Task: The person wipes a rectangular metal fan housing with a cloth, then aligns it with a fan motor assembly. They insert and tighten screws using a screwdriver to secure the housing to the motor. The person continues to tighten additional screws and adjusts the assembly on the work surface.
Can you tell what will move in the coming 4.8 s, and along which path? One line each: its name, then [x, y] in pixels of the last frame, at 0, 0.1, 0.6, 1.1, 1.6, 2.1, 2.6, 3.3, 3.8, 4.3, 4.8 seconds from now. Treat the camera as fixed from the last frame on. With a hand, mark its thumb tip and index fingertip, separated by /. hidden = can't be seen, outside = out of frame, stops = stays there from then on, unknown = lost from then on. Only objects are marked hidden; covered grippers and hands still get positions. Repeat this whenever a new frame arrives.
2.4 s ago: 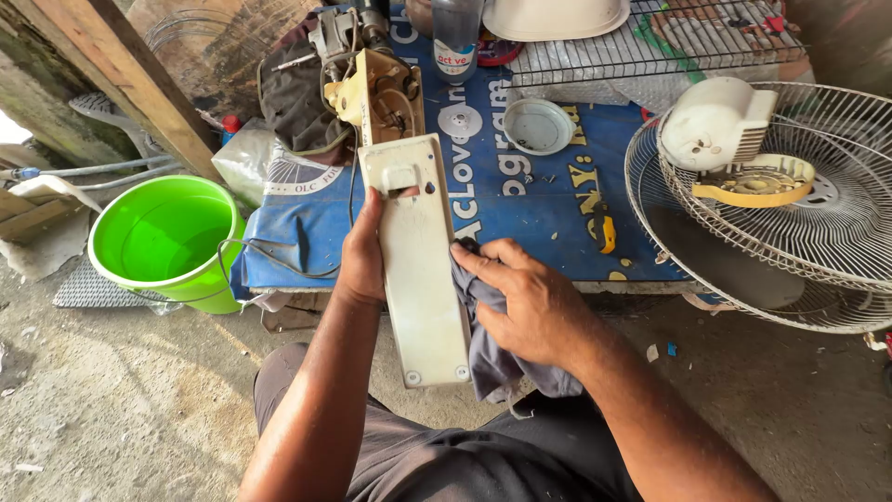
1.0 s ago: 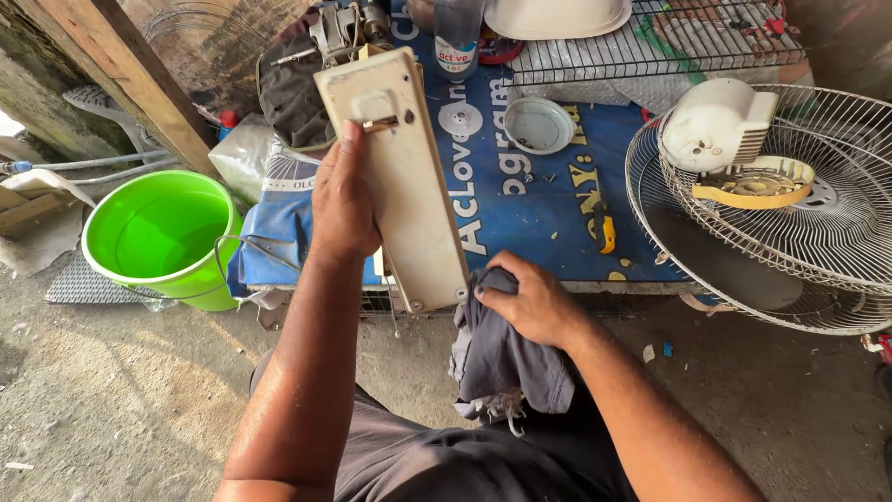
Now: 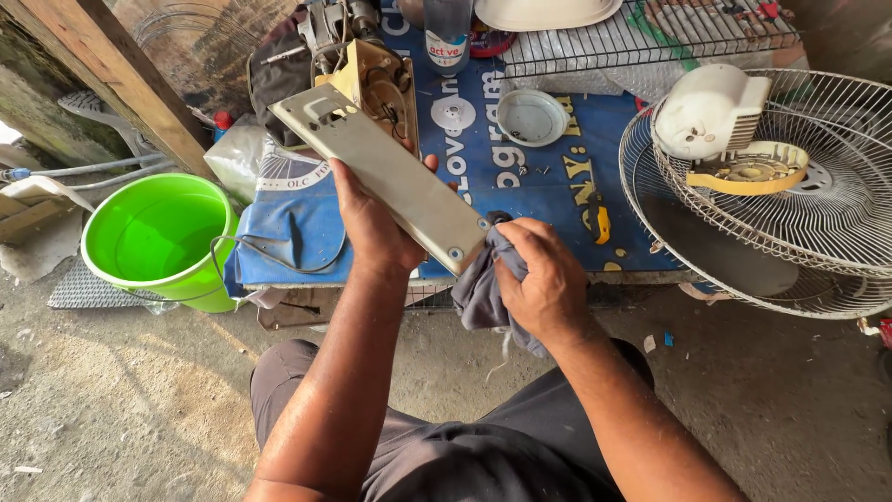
cream rectangular metal cover plate: [386, 179] [384, 172] [384, 158] [424, 182] [453, 222] [455, 251] [420, 280] [428, 263] [418, 251] [442, 241] [434, 238]
grey cloth rag: [488, 290] [487, 291] [467, 339] [539, 335] [479, 328] [496, 269] [533, 237] [483, 251] [497, 250] [511, 225] [505, 223]
left hand: [329, 161]/[397, 141] [329, 161]/[394, 136] [336, 156]/[397, 131] [387, 159]/[449, 164] [427, 195]/[476, 213] [460, 243]/[484, 226] [405, 274]/[441, 271] [404, 226]/[440, 211] [386, 212]/[454, 190] [414, 204]/[459, 201] [408, 187]/[444, 196]
right hand: [499, 257]/[504, 223] [496, 262]/[500, 229] [476, 295]/[481, 262] [547, 275]/[552, 232] [453, 286]/[448, 257] [478, 199]/[477, 173] [556, 158]/[565, 133] [486, 195]/[504, 155] [503, 241]/[520, 220] [532, 130]/[537, 118] [445, 224]/[435, 203]

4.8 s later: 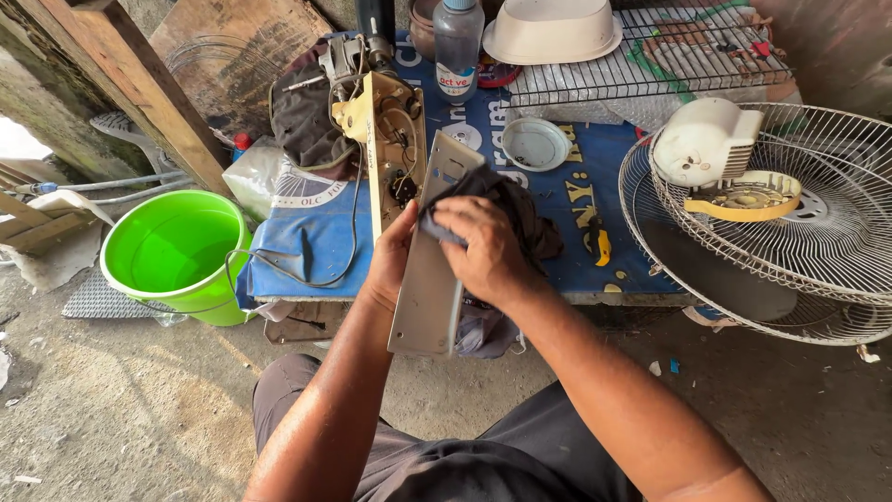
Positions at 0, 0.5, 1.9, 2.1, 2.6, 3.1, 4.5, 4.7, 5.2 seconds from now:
cream rectangular metal cover plate: [433, 251] [434, 254] [432, 196] [426, 190] [443, 206] [435, 186] [418, 219] [409, 224] [469, 259]
grey cloth rag: [502, 237] [492, 282] [495, 242] [493, 242] [502, 262] [493, 269] [486, 259] [488, 287] [518, 307]
left hand: [409, 201]/[443, 211] [423, 214]/[461, 230] [408, 162]/[445, 161] [398, 157]/[436, 151] [415, 176]/[454, 175] [401, 161]/[443, 159] [392, 184]/[423, 173] [390, 199]/[414, 170] [454, 222]/[468, 195]
right hand: [444, 237]/[435, 217] [465, 184]/[460, 168] [470, 253]/[453, 254] [461, 284]/[444, 276] [432, 277]/[420, 259] [427, 248]/[417, 230] [459, 288]/[450, 257] [503, 250]/[498, 225] [545, 146]/[516, 137]

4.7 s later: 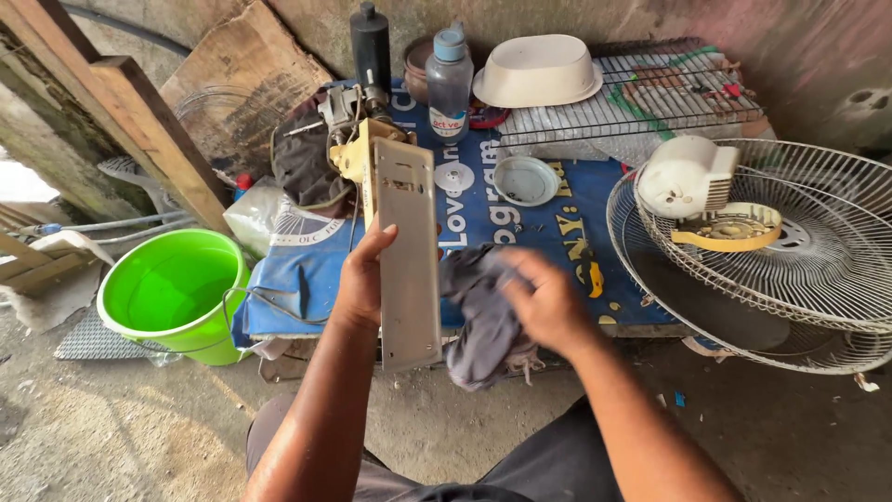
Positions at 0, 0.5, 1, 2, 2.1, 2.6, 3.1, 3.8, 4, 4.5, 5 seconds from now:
cream rectangular metal cover plate: [408, 254] [468, 287] [471, 283] [455, 279] [449, 281] [509, 292] [529, 268] [521, 262] [507, 269] [477, 258] [477, 258]
grey cloth rag: [485, 314] [515, 334] [517, 340] [491, 298] [489, 293] [453, 240] [467, 331] [431, 317] [438, 331] [460, 299] [527, 261]
left hand: [391, 231]/[413, 204] [451, 252]/[464, 226] [460, 245]/[455, 224] [429, 243]/[436, 227] [426, 244]/[442, 244] [475, 245]/[495, 250] [468, 240]/[481, 236] [390, 280]/[401, 274] [396, 281]/[410, 276] [426, 243]/[438, 243] [536, 326]/[519, 264]
right hand: [499, 279]/[493, 255] [535, 180]/[508, 173] [502, 203]/[491, 219] [485, 293]/[498, 238] [495, 278]/[502, 239] [548, 240]/[492, 248] [546, 262]/[528, 265] [526, 244]/[529, 252] [509, 247]/[517, 257] [519, 267]/[533, 207] [554, 232]/[534, 219]

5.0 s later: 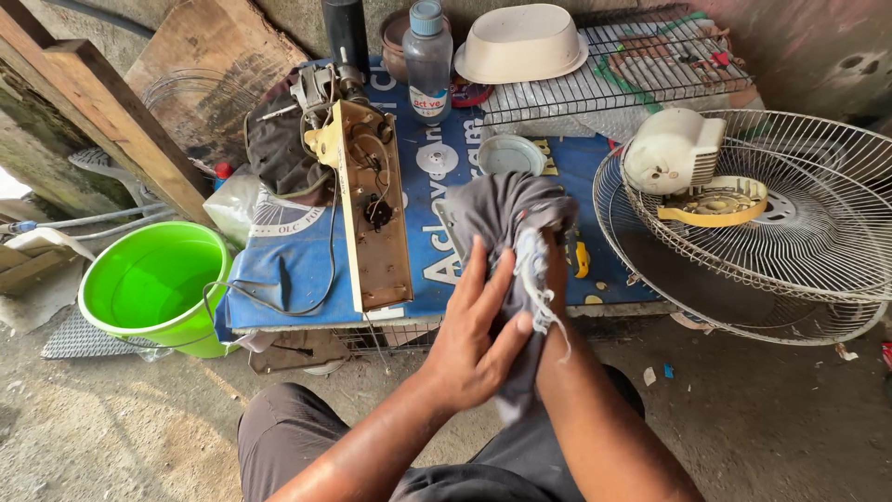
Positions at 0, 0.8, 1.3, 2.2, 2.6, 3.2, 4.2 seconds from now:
cream rectangular metal cover plate: [449, 259] [449, 259] [449, 259] [449, 259] [449, 259] [449, 259] [491, 272]
grey cloth rag: [513, 251] [432, 244] [416, 223] [437, 213] [259, 181] [282, 206] [278, 228]
left hand: [523, 320]/[504, 256] [446, 243]/[409, 168] [393, 204]/[405, 193] [457, 262]/[427, 196] [274, 204]/[263, 174] [307, 244]/[275, 195] [475, 296]/[464, 276]
right hand: [541, 219]/[521, 205] [456, 263]/[466, 177] [425, 339]/[429, 249] [455, 260]/[457, 214] [388, 309]/[384, 253] [472, 264]/[465, 247] [532, 313]/[534, 312]

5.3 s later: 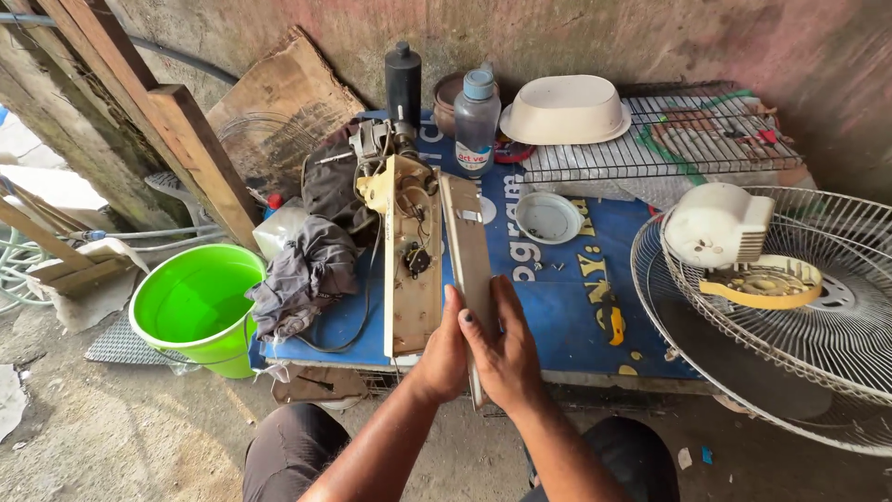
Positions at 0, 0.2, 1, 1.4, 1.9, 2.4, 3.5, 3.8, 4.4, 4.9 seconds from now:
cream rectangular metal cover plate: [470, 272] [464, 249] [460, 226] [462, 227] [453, 234] [446, 233] [470, 223] [462, 217] [431, 232] [426, 233]
fan motor assembly with yellowed base: [411, 230] [411, 230] [418, 220] [423, 222] [418, 226] [406, 232] [416, 228] [417, 217] [393, 191] [393, 191]
left hand: [445, 292]/[499, 295] [432, 282]/[494, 290] [416, 145]/[410, 130] [430, 162]/[439, 155] [437, 162]/[445, 159] [432, 163]/[427, 165] [437, 141]/[438, 139] [378, 152]/[367, 146] [397, 215]/[401, 202] [398, 221]/[411, 211]
right hand: [465, 314]/[489, 276] [456, 305]/[481, 263] [444, 271]/[475, 243] [446, 275]/[466, 252] [434, 288]/[456, 259] [424, 291]/[450, 263] [446, 274]/[474, 250] [435, 265]/[470, 238] [409, 275]/[441, 239] [404, 274]/[439, 240]

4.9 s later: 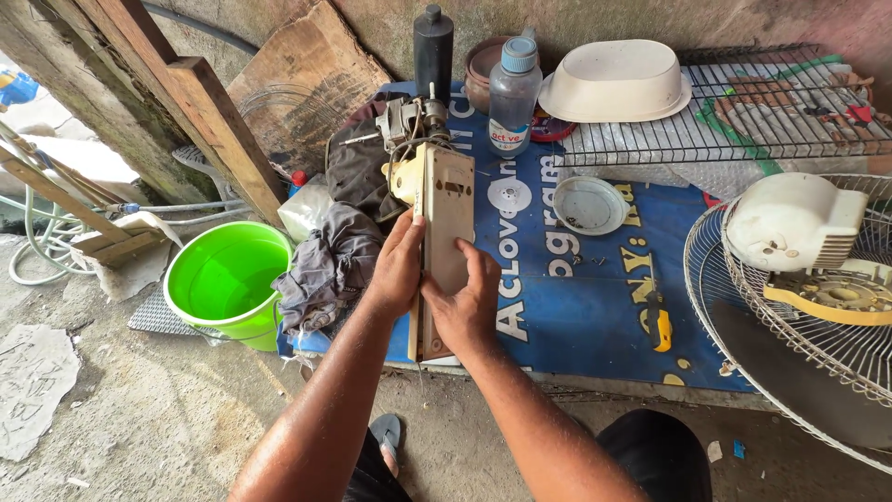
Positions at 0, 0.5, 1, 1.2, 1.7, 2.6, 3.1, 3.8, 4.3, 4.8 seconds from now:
cream rectangular metal cover plate: [446, 248] [443, 249] [438, 252] [440, 248] [436, 249] [430, 250] [427, 256] stops
fan motor assembly with yellowed base: [410, 188] [405, 192] [400, 194] [402, 192] [400, 191] [393, 193] [389, 191] stops
left hand: [415, 220]/[431, 207] [411, 220]/[428, 212] [443, 247]/[428, 213] [445, 247]/[431, 216] [442, 247]/[427, 219] [431, 248]/[423, 220] [429, 249]/[422, 225] [428, 250]/[421, 225] [427, 250]/[422, 230] [425, 244]/[416, 251]
right hand: [422, 279]/[461, 241] [425, 283]/[453, 242] [453, 288]/[459, 238] [453, 286]/[451, 264] [452, 287]/[449, 273] [448, 288]/[445, 283] stops

